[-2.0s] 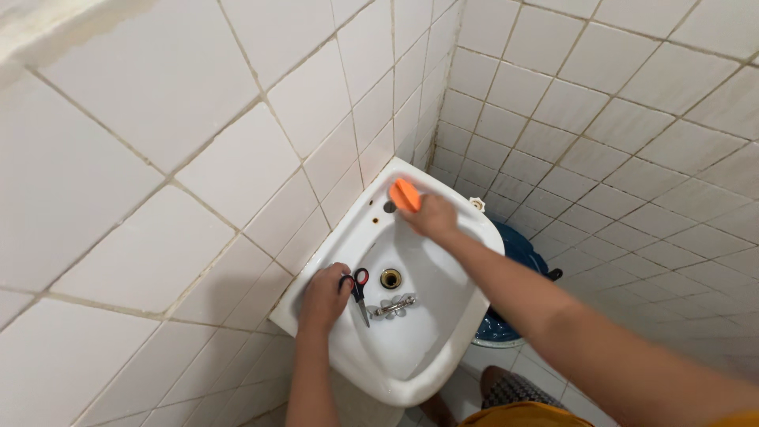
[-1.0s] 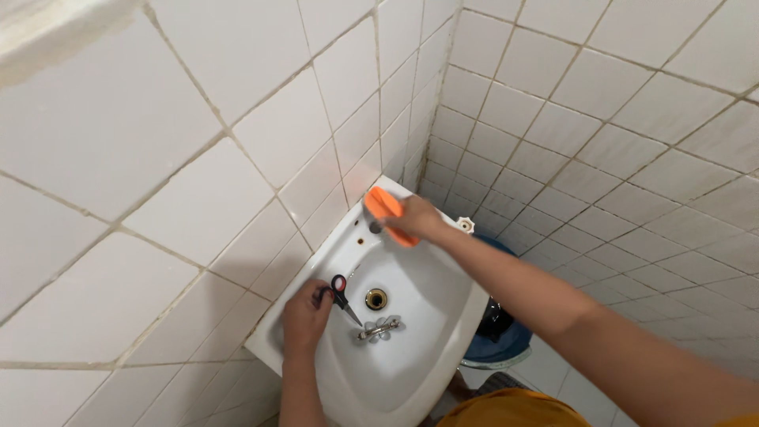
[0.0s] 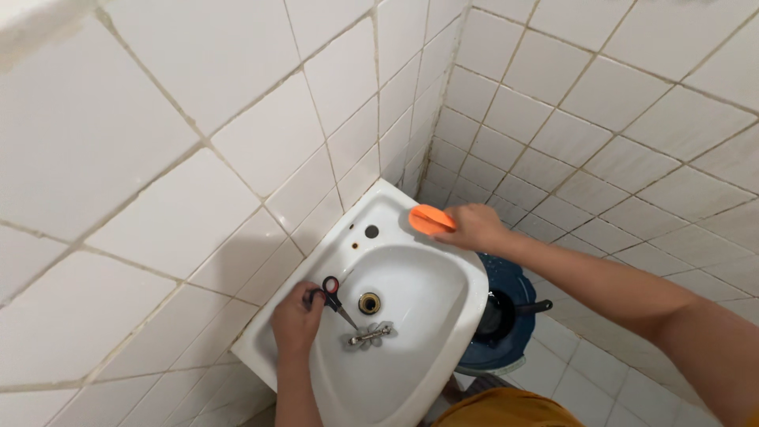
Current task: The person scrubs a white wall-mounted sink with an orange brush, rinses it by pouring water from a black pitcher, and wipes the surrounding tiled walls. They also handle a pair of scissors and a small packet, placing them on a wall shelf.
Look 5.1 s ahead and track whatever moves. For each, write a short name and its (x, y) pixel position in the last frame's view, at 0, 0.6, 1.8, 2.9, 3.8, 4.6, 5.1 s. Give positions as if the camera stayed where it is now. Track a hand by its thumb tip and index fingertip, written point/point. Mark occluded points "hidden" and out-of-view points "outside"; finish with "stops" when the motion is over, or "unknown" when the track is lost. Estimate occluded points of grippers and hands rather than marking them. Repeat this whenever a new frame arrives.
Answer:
orange scrub brush: (433, 222) (391, 182) (360, 258) (351, 258) (321, 274) (292, 334) (339, 386)
black and red scissors: (333, 302) (333, 298) (301, 325) (235, 420) (240, 366) (244, 358) (240, 368)
left hand: (321, 294)/(316, 289) (320, 291)/(316, 287) (284, 320)/(279, 316) outside (262, 352)/(247, 350) (264, 352)/(253, 342) (261, 359)/(251, 346)
right hand: (433, 238)/(450, 226) (385, 199)/(406, 194) (366, 262)/(380, 239) (346, 272)/(369, 261) (336, 277)/(328, 270) (308, 349)/(309, 315) (341, 402)/(347, 366)

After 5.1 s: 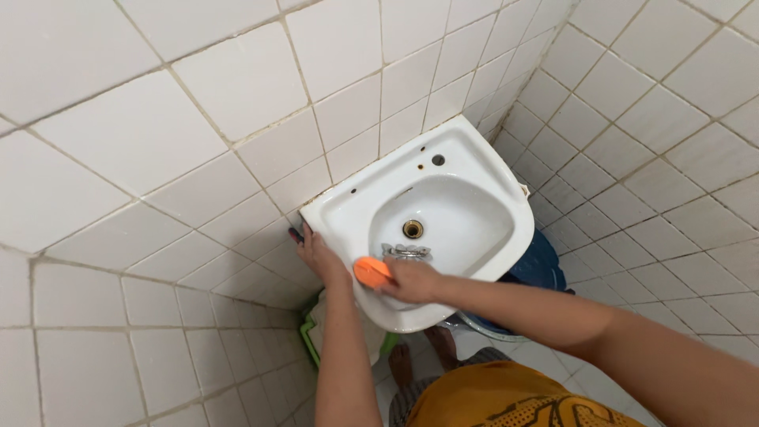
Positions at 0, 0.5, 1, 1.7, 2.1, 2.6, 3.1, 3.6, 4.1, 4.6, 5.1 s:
orange scrub brush: (375, 274) (428, 283) (472, 250) (468, 163) (447, 188) (424, 245) (411, 266) (410, 222) (409, 286) (403, 272) (412, 284)
black and red scissors: (295, 235) (320, 229) (361, 194) (352, 190) (339, 198) stops
loose chrome faucet: (406, 251) (406, 251) (406, 251) (406, 251) (406, 251) (396, 264) (409, 294) (411, 273) (417, 215) stops
left hand: (315, 233)/(308, 224) (369, 230)/(343, 203) (392, 223)/(391, 193) (375, 222)/(379, 191) (363, 227)/(367, 202) (366, 228)/(366, 204) stops
right hand: (374, 285)/(386, 262) (437, 301)/(442, 276) (481, 269)/(487, 246) (472, 185)/(484, 170) (459, 198)/(457, 191) (429, 252)/(433, 234) (424, 275)/(419, 258) (410, 231)/(408, 215) (403, 287)/(411, 280) (399, 275)/(403, 267) (397, 282)/(406, 276)

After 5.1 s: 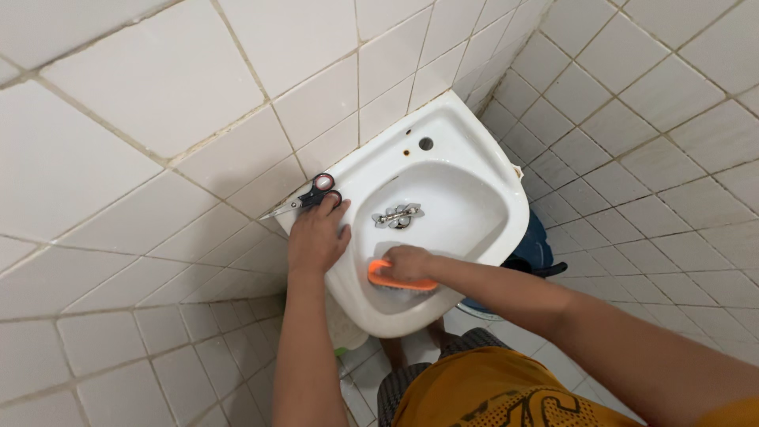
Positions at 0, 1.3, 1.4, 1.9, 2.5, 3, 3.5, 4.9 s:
orange scrub brush: (396, 278) (497, 212) (479, 234) (374, 259) (381, 230) (380, 271) (337, 208) (352, 272)
black and red scissors: (312, 197) (311, 194) (313, 192) (313, 195) (308, 195) (310, 196) (262, 261) (278, 225)
left hand: (347, 228)/(346, 204) (343, 224)/(346, 200) (344, 222)/(346, 199) (340, 221)/(346, 205) (336, 220)/(342, 204) (334, 220)/(343, 203) (295, 266)/(289, 240) (306, 247)/(301, 219)
right hand: (380, 277)/(389, 268) (487, 222)/(494, 211) (477, 236)/(481, 224) (371, 267)/(378, 257) (385, 212)/(384, 225) (370, 247)/(369, 258) (338, 211)/(343, 207) (351, 274)/(348, 266)

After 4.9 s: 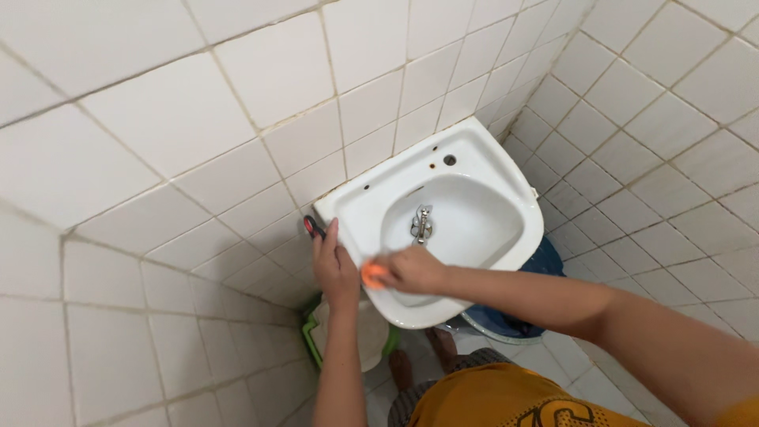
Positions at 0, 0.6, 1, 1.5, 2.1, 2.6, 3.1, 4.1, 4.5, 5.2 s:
orange scrub brush: (377, 275) (399, 184) (461, 150) (463, 150) (413, 181) (334, 207) (341, 223) (493, 153) (484, 141) (503, 162)
black and red scissors: (313, 228) (338, 210) (342, 210) (338, 207) (328, 211) (299, 259) (300, 242) (368, 191) (372, 194) (369, 187)
left hand: (337, 249)/(334, 224) (363, 234)/(367, 207) (365, 231)/(368, 206) (364, 229)/(367, 202) (356, 232)/(354, 200) (338, 262)/(315, 238) (342, 246)/(322, 223) (388, 223)/(393, 191) stops
right hand: (376, 276)/(373, 271) (397, 188)/(396, 176) (454, 150)/(463, 151) (467, 129)/(466, 139) (414, 159)/(420, 165) (332, 207)/(331, 201) (345, 223)/(341, 213) (476, 157)/(475, 152) (466, 130)/(471, 130) (493, 169)/(491, 161)

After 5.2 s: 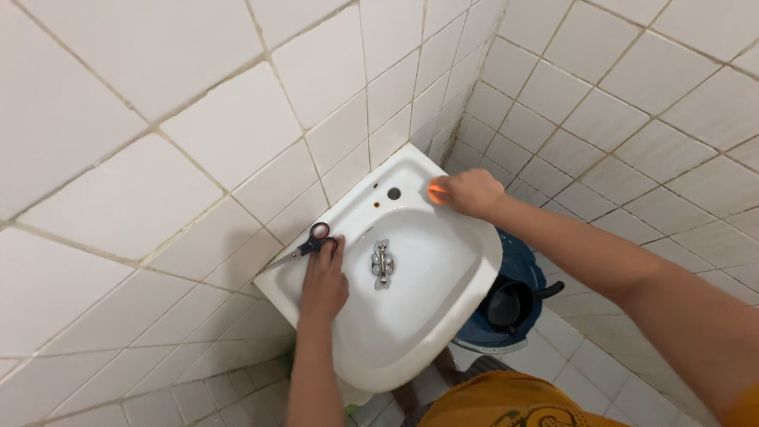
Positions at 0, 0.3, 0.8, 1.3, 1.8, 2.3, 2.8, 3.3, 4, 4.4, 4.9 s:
orange scrub brush: (441, 191) (432, 188) (379, 205) (427, 178) (463, 173) (387, 203) (397, 288) stops
black and red scissors: (312, 243) (308, 247) (304, 245) (306, 248) (307, 249) (303, 249) (306, 250) (329, 266) (383, 220) (405, 218) (524, 298)
left hand: (340, 277)/(340, 239) (333, 277)/(337, 243) (337, 280)/(336, 244) (335, 281)/(336, 245) (335, 284)/(335, 246) (336, 285)/(336, 247) (340, 267)/(339, 249) (318, 259)/(329, 250) (345, 232)/(342, 220) (417, 225)/(427, 225) (527, 304)/(526, 310)
right hand: (436, 196)/(433, 187) (406, 192)/(413, 187) (380, 204)/(388, 200) (430, 189)/(428, 166) (454, 184)/(474, 170) (384, 219)/(398, 198) (394, 287)/(392, 276) (369, 248)/(364, 240) (389, 221)/(383, 226) (469, 215)/(463, 225) (529, 322)/(537, 319)

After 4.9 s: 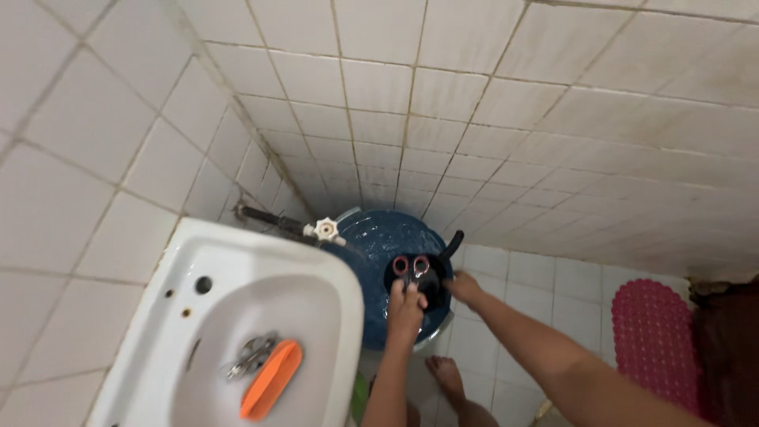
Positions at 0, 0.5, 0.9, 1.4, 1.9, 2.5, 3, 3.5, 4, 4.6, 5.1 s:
black and red scissors: (410, 275) (383, 250) (380, 255) (372, 242) (257, 295) (181, 350) (178, 386) (175, 414) (232, 352) stops
black pitcher with handle: (423, 282) (416, 268) (410, 262) (414, 270) (400, 244) (247, 290) (174, 362) (188, 302) outside (339, 143) outside
left hand: (414, 281)/(418, 286) (383, 263)/(389, 259) (383, 260)/(386, 255) (371, 235)/(385, 247) (270, 243)/(291, 255) (228, 269)/(238, 268) (180, 270)/(197, 278) (209, 296)/(206, 297) (11, 20)/(30, 13) (156, 97)/(171, 100) outside
right hand: (440, 277)/(448, 267) (452, 256)/(448, 233) (449, 279)/(448, 270) (428, 285)/(432, 290) (466, 291)/(473, 290) (331, 348)/(347, 333) (252, 377)/(262, 371) (286, 294)/(308, 308) (166, 67)/(181, 89) (368, 152)/(372, 159) outside

